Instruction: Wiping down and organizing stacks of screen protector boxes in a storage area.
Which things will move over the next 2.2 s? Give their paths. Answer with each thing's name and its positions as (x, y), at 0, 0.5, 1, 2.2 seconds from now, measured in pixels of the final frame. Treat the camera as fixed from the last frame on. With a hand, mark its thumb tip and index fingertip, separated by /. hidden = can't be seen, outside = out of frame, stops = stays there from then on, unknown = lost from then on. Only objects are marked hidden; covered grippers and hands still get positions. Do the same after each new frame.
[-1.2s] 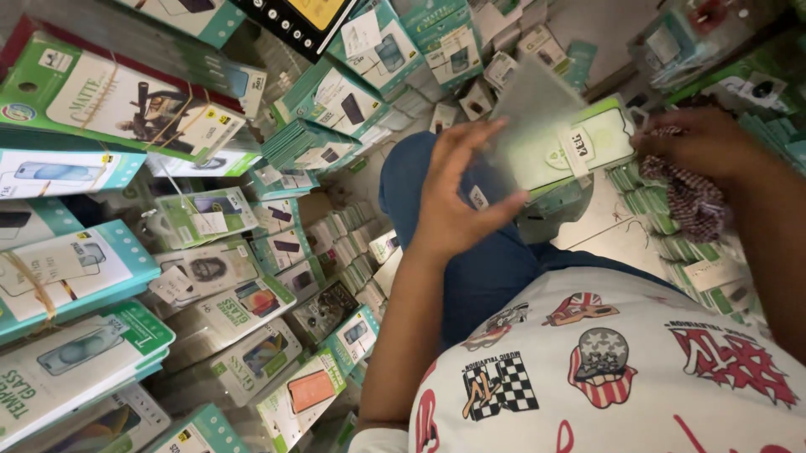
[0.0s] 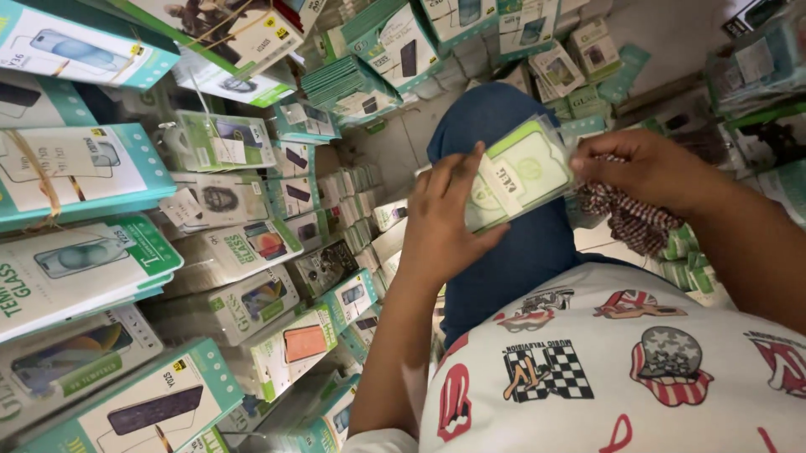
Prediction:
green and white screen protector bundle: (514, 176) (519, 185) (498, 187) (499, 203)
translucent plastic sleeve: (514, 172) (519, 184) (498, 187) (499, 202)
red and white checkered cloth: (632, 214) (633, 190) (622, 157) (630, 191)
left hand: (499, 228)/(479, 148) (492, 233)/(475, 157) (458, 243)/(437, 165) (440, 204)/(432, 182)
right hand: (581, 172)/(570, 172) (585, 157)/(563, 125) (580, 218)/(548, 125) (563, 165)/(560, 169)

